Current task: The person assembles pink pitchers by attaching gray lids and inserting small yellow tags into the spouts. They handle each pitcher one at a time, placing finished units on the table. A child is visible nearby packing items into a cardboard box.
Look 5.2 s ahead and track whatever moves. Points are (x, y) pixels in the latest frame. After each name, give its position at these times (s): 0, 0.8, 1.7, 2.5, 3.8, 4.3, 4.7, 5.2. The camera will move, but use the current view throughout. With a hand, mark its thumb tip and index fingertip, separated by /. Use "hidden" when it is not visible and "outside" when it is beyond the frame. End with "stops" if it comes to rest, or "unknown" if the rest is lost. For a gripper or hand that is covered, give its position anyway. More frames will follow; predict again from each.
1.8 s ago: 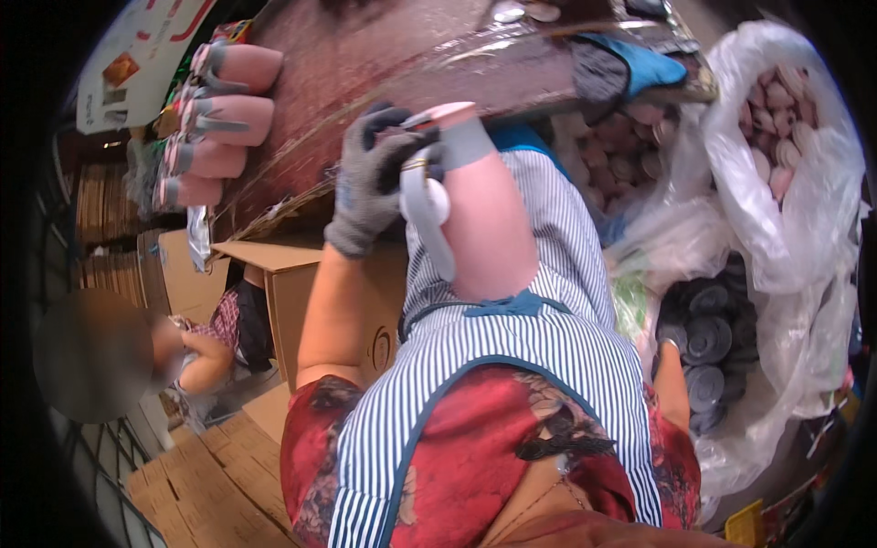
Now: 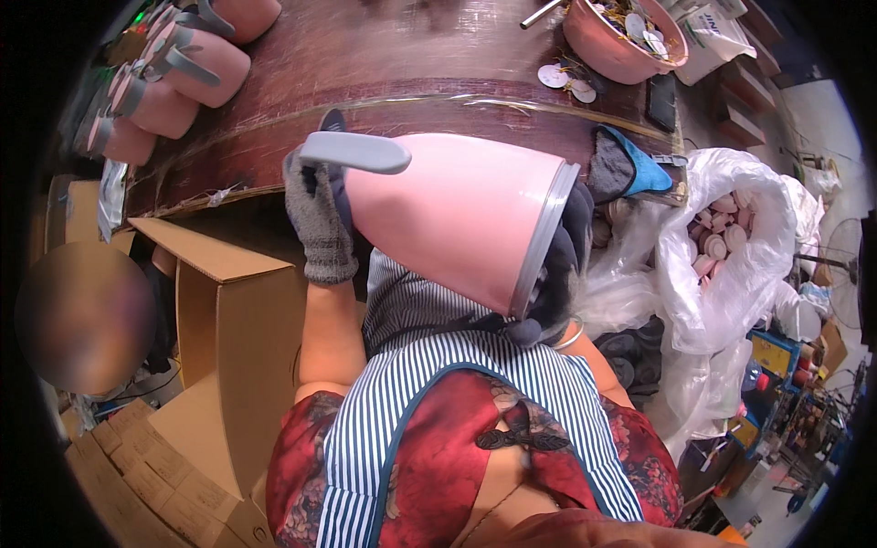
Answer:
pink pitcher with gray handle: (445, 219) (392, 134) (216, 84) stops
pink pitcher with gray handle: hidden hidden outside (450, 192) (452, 249) (460, 274) (475, 248) (464, 214)
pink pitcher lid: hidden hidden hidden (742, 189) (559, 201) (528, 260) (519, 183) (464, 133)
round tag with yellow string: hidden hidden hidden hidden hidden hidden (581, 92) (542, 112)
left hand: (317, 156)/(318, 146) (315, 113)/(310, 75) outside (419, 184)/(393, 147) (518, 266)/(514, 222) (444, 253)/(449, 202) (492, 241)/(472, 207) (423, 218)/(435, 186)
right hand: (520, 322)/(546, 208) (509, 195)/(469, 187) (613, 186)/(601, 156) (757, 202)/(762, 191) (539, 226)/(522, 167) (573, 375)/(504, 308) (519, 173)/(492, 157) (557, 143)/(570, 111)

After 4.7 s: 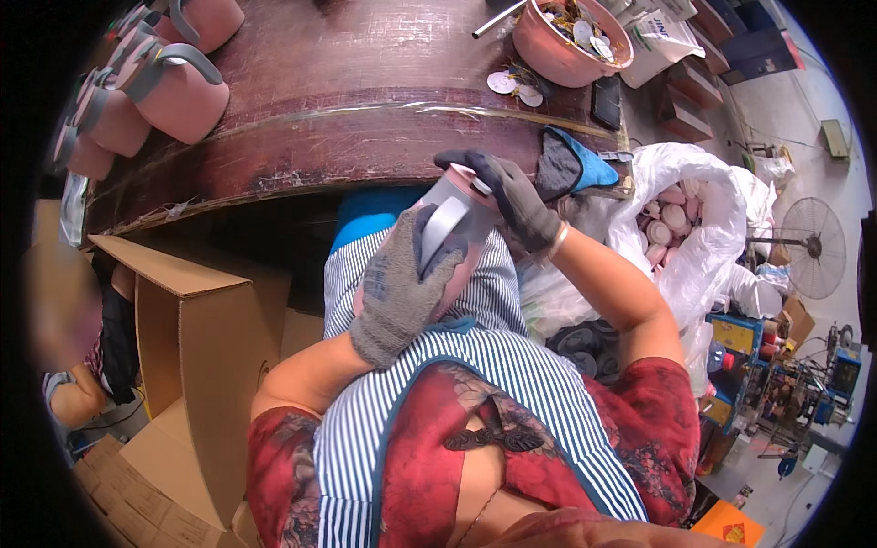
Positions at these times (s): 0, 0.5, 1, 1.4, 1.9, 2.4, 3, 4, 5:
pink pitcher with gray handle: (432, 247) (419, 215) (420, 212) (431, 231) (431, 209) (459, 191) (429, 209) (433, 258) (351, 234)
gray round pitcher base: hidden hidden hidden hidden hidden hidden hidden (548, 378) (468, 235)
pink pitcher lid: (470, 184) (417, 137) (426, 136) (448, 149) (456, 145) (435, 140) (412, 135) (426, 146) hidden
round tag with yellow string: (529, 95) (489, 117) (513, 180) (504, 195) (490, 218) hidden hidden hidden hidden
left hand: (447, 239)/(426, 208) (379, 221)/(389, 191) (397, 222)/(400, 193) (430, 227)/(433, 197) (369, 173)/(399, 173) (432, 172)/(430, 119) (373, 163)/(363, 124) (425, 166)/(436, 140) (256, 241)/(257, 234)
right hand: (471, 173)/(443, 161) (504, 145)/(516, 114) (526, 167)/(523, 158) (463, 216)/(468, 193) (502, 208)/(498, 160) (459, 141)/(480, 84) (421, 233)/(430, 188) (547, 371)/(553, 366) (468, 251)/(480, 220)

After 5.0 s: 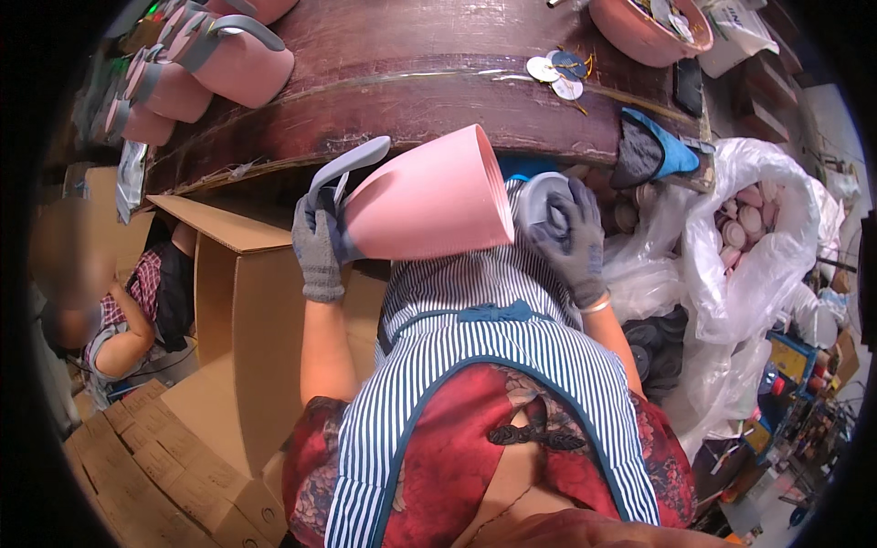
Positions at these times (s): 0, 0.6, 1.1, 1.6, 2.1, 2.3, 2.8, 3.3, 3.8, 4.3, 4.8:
pink pitcher with gray handle: (422, 199) (383, 155) (352, 167) (381, 183) (458, 217) (463, 221) (459, 173) (367, 190) (166, 147) hidden hidden
pink pitcher with gray handle: hidden hidden hidden hidden hidden hidden hidden outside outside outside (442, 11)
gray round pitcher base: (544, 210) (424, 247) (426, 220) (563, 174) (590, 228) (596, 233) (596, 158) hidden hidden hidden hidden
pink pitcher lid: hidden hidden hidden hidden hidden hidden hidden (241, 171) (124, 159) hidden hidden
round tag with yellow string: hidden hidden hidden hidden (357, 173) (346, 181) (377, 216) hidden hidden hidden hidden
left hand: (323, 199)/(325, 193) (303, 192)/(318, 192) (271, 210)/(282, 186) (269, 197)/(279, 159) (314, 165)/(332, 156) (301, 167)/(319, 157) (350, 233)/(323, 183) (329, 218)/(336, 196) (146, 152)/(144, 127) outside outside
right hand: (543, 226)/(558, 196) (448, 285)/(437, 226) (409, 280)/(409, 217) (560, 211)/(561, 162) (558, 273)/(574, 206) (553, 264)/(565, 206) (623, 176)/(554, 142) (525, 139)/(463, 156) (526, 167)/(492, 166) (632, 183)/(635, 154) (743, 216)/(752, 241)

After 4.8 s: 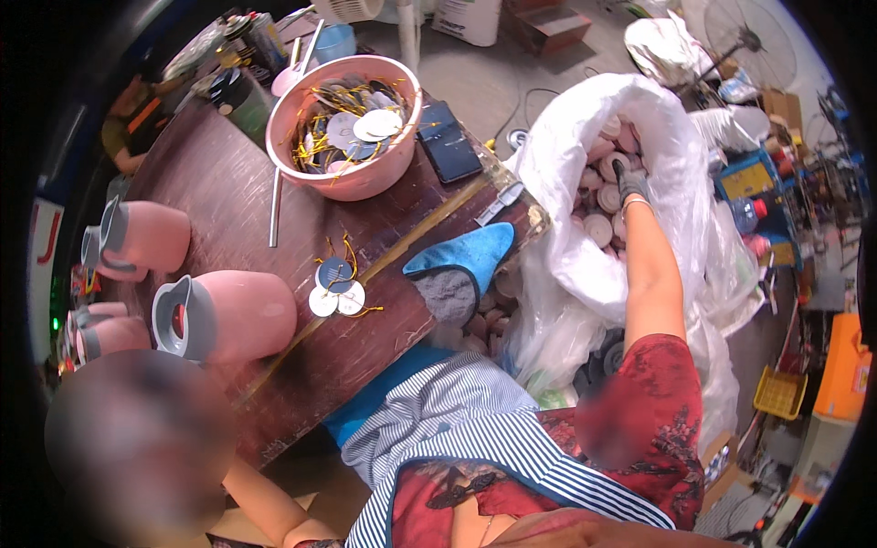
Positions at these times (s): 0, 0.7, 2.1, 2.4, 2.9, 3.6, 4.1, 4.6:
pink pitcher with gray handle: (230, 318) (386, 450) (393, 464) (361, 434) (402, 496) (364, 472) (352, 462) (358, 464)
pink pitcher lid: (615, 167) (435, 366) (423, 427) (410, 378) (421, 512) (307, 421) (292, 418) (302, 409)
round tag with yellow string: (323, 301) (323, 301) (323, 301) (323, 301) (323, 301) (345, 345) (373, 394) (343, 429)
left hand: (158, 353)/(145, 337) (338, 472)/(310, 461) (381, 476)/(355, 472) (405, 459)/(383, 455) (366, 473)/(356, 455) (346, 486)/(336, 465) (350, 480)/(336, 454) (368, 470)/(342, 438)
right hand: (613, 162)/(639, 168) (488, 387)/(480, 369) (419, 457)/(380, 390) (411, 422)/(383, 379) (476, 532)/(413, 518) (386, 369)/(357, 348) (379, 389)/(374, 370) (357, 428)/(345, 430)

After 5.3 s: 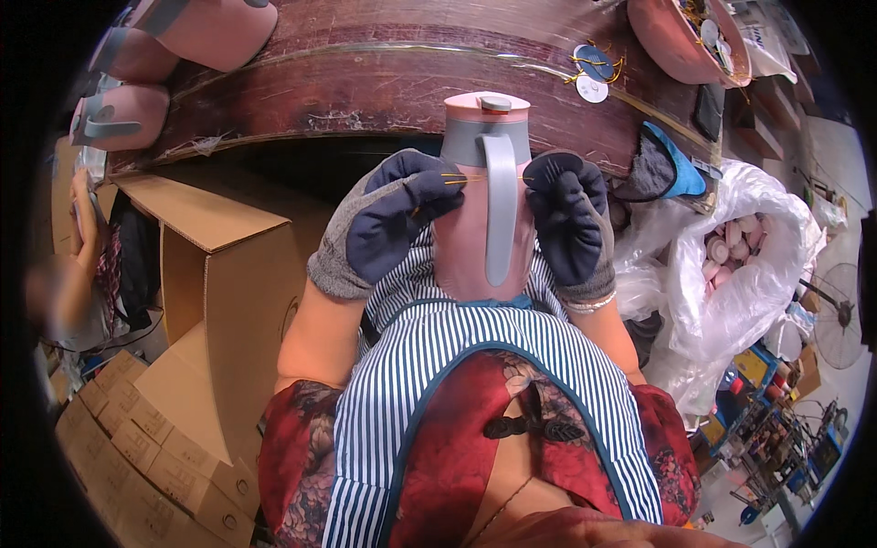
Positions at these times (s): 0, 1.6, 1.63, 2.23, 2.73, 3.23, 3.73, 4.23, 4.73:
pink pitcher with gray handle: (484, 203) (484, 203) (484, 203) (477, 195) (453, 197) (371, 180) (400, 172) (412, 209) (466, 225)
gray round pitcher base: hidden hidden hidden hidden hidden (592, 343) (624, 332) (541, 233) (584, 262)
pink pitcher lid: (486, 104) (486, 104) (486, 104) (447, 96) (449, 89) hidden hidden hidden hidden
round tag with yellow string: (551, 174) (512, 127) (512, 129) hidden hidden hidden hidden hidden hidden
left hand: (426, 179)/(444, 162) (461, 173)/(484, 111) (461, 167)/(488, 112) (392, 146)/(386, 106) (436, 122)/(445, 99) (320, 120)/(309, 95) (302, 143)/(297, 126) (300, 200)/(311, 193) (336, 180)/(347, 171)
right hand: (566, 181)/(562, 165) (501, 179)/(522, 124) (499, 183)/(524, 121) (487, 132)/(477, 86) (615, 299)/(639, 288) (574, 327)/(599, 324) (622, 345)/(637, 333) (510, 263)/(547, 216) (543, 350)/(587, 226)

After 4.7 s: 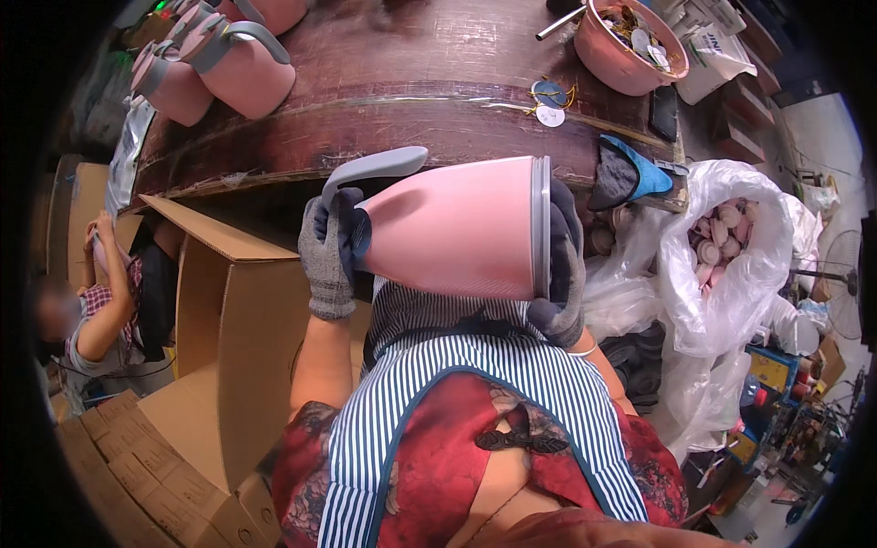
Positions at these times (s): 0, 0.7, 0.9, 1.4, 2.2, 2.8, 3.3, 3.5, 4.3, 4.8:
pink pitcher with gray handle: (449, 229) (444, 203) (422, 229) (209, 115) (198, 109) (190, 105) stops
pink pitcher with gray handle: hidden hidden hidden outside outside (394, 22) (416, 24) (422, 27) (460, 43) (487, 242)
pink pitcher lid: hidden hidden (334, 196) (162, 90) hidden hidden (149, 84) stops
pink pitcher lid: hidden hidden hidden hidden hidden hidden hidden hidden (701, 222) (595, 211)
left hand: (343, 195)/(352, 193) (388, 222)/(366, 189) (366, 281)/(383, 277) (182, 118)/(194, 96) outside (338, 51)/(330, 30) (351, 57)/(346, 32) (372, 54)/(356, 37) (409, 29)/(397, 3) (455, 213)/(445, 180)
right hand: (522, 315)/(541, 200) (575, 189)/(515, 178) (519, 192)/(464, 207) (529, 187)/(488, 193) (596, 199)/(572, 189) (687, 251)/(693, 255) (685, 263)/(697, 257) (677, 255)/(688, 260) (708, 246)/(719, 234) (593, 297)/(620, 171)

